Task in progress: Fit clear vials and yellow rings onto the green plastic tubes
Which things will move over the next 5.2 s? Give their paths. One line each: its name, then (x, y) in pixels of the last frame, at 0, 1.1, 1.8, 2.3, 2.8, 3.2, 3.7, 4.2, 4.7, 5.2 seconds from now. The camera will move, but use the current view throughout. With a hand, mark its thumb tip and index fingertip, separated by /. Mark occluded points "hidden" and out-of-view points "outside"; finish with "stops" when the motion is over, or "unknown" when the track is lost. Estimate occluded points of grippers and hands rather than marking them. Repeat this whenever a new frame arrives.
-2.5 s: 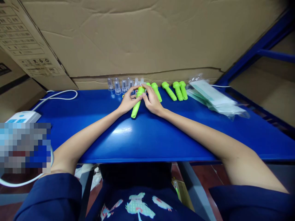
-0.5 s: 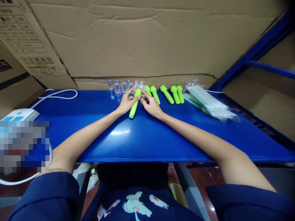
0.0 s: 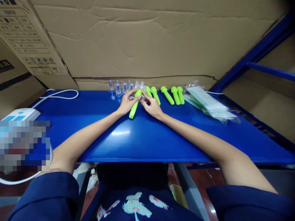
left hand: (141, 97)/(140, 89) (140, 94)/(137, 88) (140, 95)/(135, 92) (142, 95)/(136, 91) (143, 97)/(137, 93) (143, 97)/(137, 93) (143, 98)/(137, 93) (144, 100)/(138, 94) (142, 103)/(135, 95) (141, 99)/(133, 94)
right hand: (142, 101)/(139, 88) (139, 104)/(136, 91) (139, 104)/(138, 91) (140, 101)/(141, 91) (140, 101)/(142, 94) (140, 100)/(142, 93) (140, 101)/(141, 94) (140, 103)/(142, 95) (139, 103)/(143, 97) (139, 104)/(141, 95)

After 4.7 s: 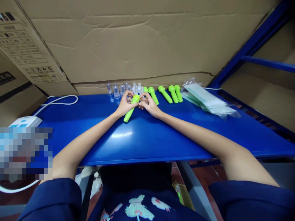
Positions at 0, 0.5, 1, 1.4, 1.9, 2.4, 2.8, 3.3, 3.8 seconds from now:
green plastic tube: (131, 109) (131, 108) (132, 108) (132, 107) (135, 105) (138, 106) (139, 107) stops
left hand: (140, 104)/(133, 97) (139, 100)/(131, 95) (140, 99)/(131, 95) (140, 97)/(131, 94) (139, 96)/(130, 93) (138, 97)/(132, 95) (140, 98)/(133, 95) (141, 100)/(135, 98) (141, 100)/(134, 97)
right hand: (137, 104)/(141, 98) (137, 105)/(138, 96) (136, 105)/(139, 97) (130, 111)/(135, 95) (132, 109)/(135, 93) (133, 110)/(138, 94) (134, 108)/(140, 96) (134, 106)/(142, 98) (135, 107)/(140, 96)

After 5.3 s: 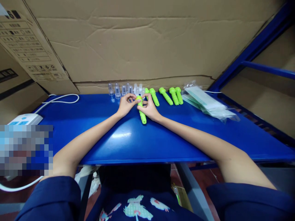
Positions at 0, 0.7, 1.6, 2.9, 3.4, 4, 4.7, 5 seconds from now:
left hand: (142, 100)/(136, 99) (142, 99)/(135, 96) (140, 99)/(135, 97) (140, 100)/(139, 97) (141, 100)/(139, 97) (141, 98)/(135, 99) (137, 96)/(133, 95) (137, 96)/(136, 95)
right hand: (135, 107)/(141, 99) (134, 104)/(144, 98) (135, 104)/(144, 97) (137, 105)/(141, 96) (135, 105)/(143, 97) (135, 103)/(144, 98) (136, 103)/(141, 97) (138, 101)/(140, 97)

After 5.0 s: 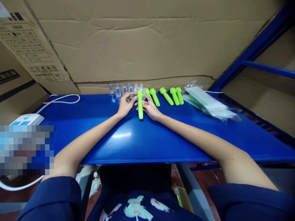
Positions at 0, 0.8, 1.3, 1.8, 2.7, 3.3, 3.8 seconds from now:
left hand: (138, 96)/(137, 95) (136, 98)/(135, 96) (136, 97)/(136, 95) (136, 97)/(135, 95) (137, 99)/(135, 96) (138, 100)/(138, 97) (138, 103)/(143, 97)
right hand: (139, 101)/(141, 97) (138, 102)/(139, 98) (138, 101)/(139, 98) (138, 102)/(139, 97) (137, 104)/(137, 97) (136, 104)/(138, 104) (136, 104)/(141, 104)

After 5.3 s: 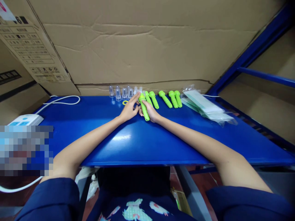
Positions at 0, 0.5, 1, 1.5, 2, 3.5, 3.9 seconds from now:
green plastic tube: (144, 107) (144, 109) (146, 110) (147, 111) (147, 111) (160, 94) (162, 96)
left hand: (136, 106)/(143, 93) (138, 105)/(143, 97) (139, 106)/(142, 100) (138, 106)/(142, 99) (139, 106)/(141, 101) (127, 103)/(126, 103) (127, 102)/(126, 101)
right hand: (140, 99)/(139, 105) (145, 93)/(134, 104) (144, 96)/(138, 105) (143, 96)/(138, 105) (144, 95)/(138, 104) (157, 100)/(161, 88) (158, 99)/(158, 96)

